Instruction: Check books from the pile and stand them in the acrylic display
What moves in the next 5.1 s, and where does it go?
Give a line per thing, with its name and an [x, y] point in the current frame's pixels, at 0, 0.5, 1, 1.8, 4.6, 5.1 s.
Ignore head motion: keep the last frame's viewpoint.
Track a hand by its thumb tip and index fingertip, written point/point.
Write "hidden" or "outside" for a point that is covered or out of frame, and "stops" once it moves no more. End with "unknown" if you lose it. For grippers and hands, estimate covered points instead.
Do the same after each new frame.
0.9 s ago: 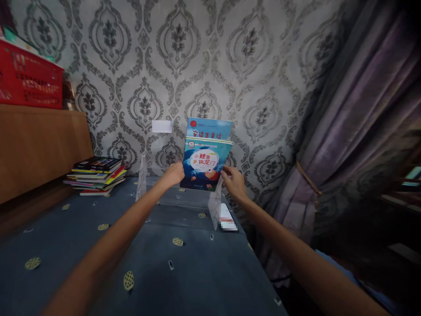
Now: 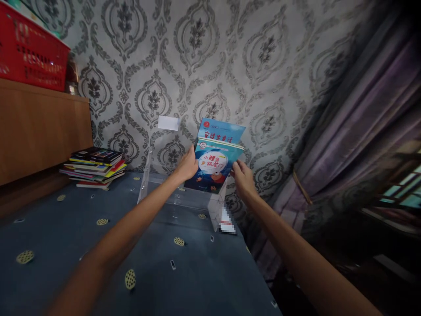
dark blue magazine: [97, 155] [97, 155] [97, 155] [97, 155] [97, 155] [105, 153]
left hand: [196, 160]/[195, 144] [195, 163]/[194, 146] [170, 226]/[182, 219] [163, 243]/[171, 245] [116, 159]/[120, 154] [109, 157]/[115, 156]

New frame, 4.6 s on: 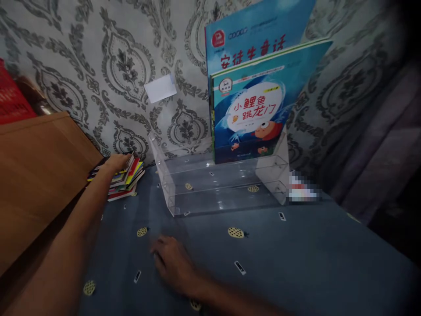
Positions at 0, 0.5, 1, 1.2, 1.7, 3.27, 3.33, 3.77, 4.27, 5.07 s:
dark blue magazine: [114, 163] [116, 163] [114, 163] [114, 164] [107, 169] [130, 226] [128, 228] [117, 232] [121, 234] [202, 275]
left hand: [127, 165]/[129, 158] [120, 166]/[126, 161] [121, 164]/[122, 161] [118, 168]/[118, 164] [102, 186]/[105, 176] [133, 230]/[129, 227] [129, 223]/[125, 222] [132, 218]/[126, 215] [132, 221]/[130, 217] [227, 292]/[221, 261]
right hand: [157, 256]/[148, 254] [157, 255]/[149, 255] [157, 254]/[151, 256] [157, 253]/[151, 257] [156, 253]/[148, 256] [256, 234]/[243, 233] [255, 233]/[243, 232] [261, 236]/[249, 237] [262, 234]/[248, 231] [346, 269]/[325, 244]

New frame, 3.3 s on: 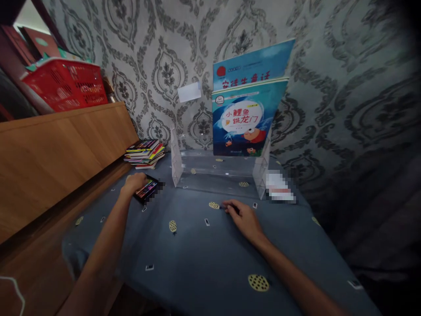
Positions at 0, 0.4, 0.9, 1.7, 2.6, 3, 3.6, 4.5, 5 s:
dark blue magazine: [146, 189] [143, 187] [143, 190] [187, 236] [226, 241] [227, 240] [229, 239] stops
left hand: [148, 181]/[146, 181] [151, 180]/[147, 179] [150, 181]/[150, 180] [196, 230]/[200, 217] [218, 216]/[223, 209] stops
right hand: [228, 206]/[221, 205] [232, 208]/[224, 208] [234, 208]/[225, 205] [287, 245]/[283, 231] [252, 222]/[243, 209] [252, 215]/[243, 204] [251, 216]/[242, 205] [230, 219]/[222, 207] [250, 211]/[240, 205]

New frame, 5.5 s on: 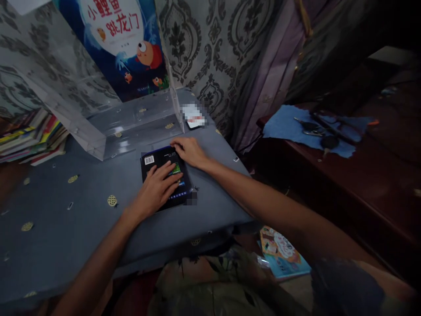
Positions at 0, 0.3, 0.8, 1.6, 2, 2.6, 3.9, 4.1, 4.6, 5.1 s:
dark blue magazine: [165, 176] [167, 177] [166, 177] [166, 185] [154, 184] [151, 178] stops
left hand: [175, 183]/[182, 175] [187, 205]/[197, 197] [162, 217]/[174, 206] [159, 222]/[160, 202] [149, 197]/[143, 179] [178, 175]/[173, 170] stops
right hand: [175, 146]/[167, 145] [175, 145]/[168, 145] [175, 146]/[168, 146] [174, 155]/[167, 155] [177, 149]/[171, 146] [182, 150]/[173, 149] [180, 153]/[172, 152] [182, 151]/[173, 150] [180, 150]/[176, 157] [175, 160]/[172, 163]

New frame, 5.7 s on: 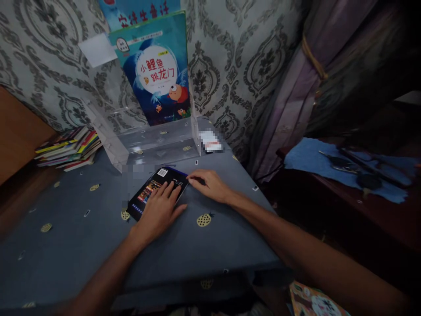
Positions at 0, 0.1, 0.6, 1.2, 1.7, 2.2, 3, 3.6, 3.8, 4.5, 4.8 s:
dark blue magazine: [158, 193] [156, 194] [165, 198] [167, 199] [166, 198] [166, 200] [165, 192] [166, 191] [166, 191] [165, 191] [166, 186]
left hand: [184, 204]/[180, 186] [186, 203]/[181, 185] [182, 212]/[180, 194] [181, 224]/[184, 215] [181, 224]/[183, 215] [158, 204]/[160, 194] [167, 213]/[163, 196] [157, 190]/[158, 177] [159, 190]/[159, 175] [161, 211]/[163, 186] [159, 202]/[162, 191]
right hand: [189, 179]/[184, 181] [188, 177]/[183, 179] [178, 176]/[172, 177] [185, 198]/[179, 198] [182, 219]/[176, 195] [184, 231]/[174, 198] [194, 180]/[185, 177] [170, 225]/[163, 209] [166, 212]/[162, 203] [170, 194]/[168, 181] [175, 177]/[173, 179]

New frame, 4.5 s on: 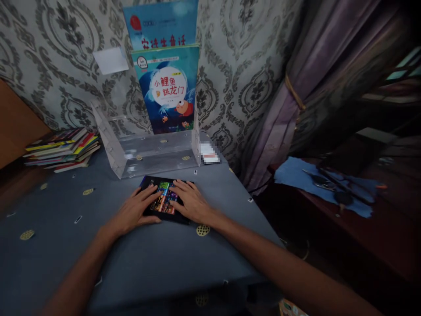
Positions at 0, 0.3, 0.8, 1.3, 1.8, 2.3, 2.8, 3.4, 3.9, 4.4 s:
dark blue magazine: [164, 198] [167, 193] [159, 175] [171, 200] [172, 201] [172, 202] [174, 202] [156, 206] [152, 200] [152, 198]
left hand: [159, 219]/[162, 193] [160, 209]/[163, 199] [129, 174]/[134, 191] [156, 192]/[151, 201] [152, 194]/[153, 187] [152, 191]/[156, 179] [152, 191]/[158, 184] [178, 183]/[171, 184] [180, 192]/[173, 192] [180, 190]/[173, 193]
right hand: [170, 201]/[168, 189] [177, 185]/[173, 187] [184, 186]/[181, 171] [182, 185]/[188, 188] [188, 189]/[186, 189] [165, 189]/[159, 181] [185, 178]/[178, 172] [185, 170]/[179, 172] stops

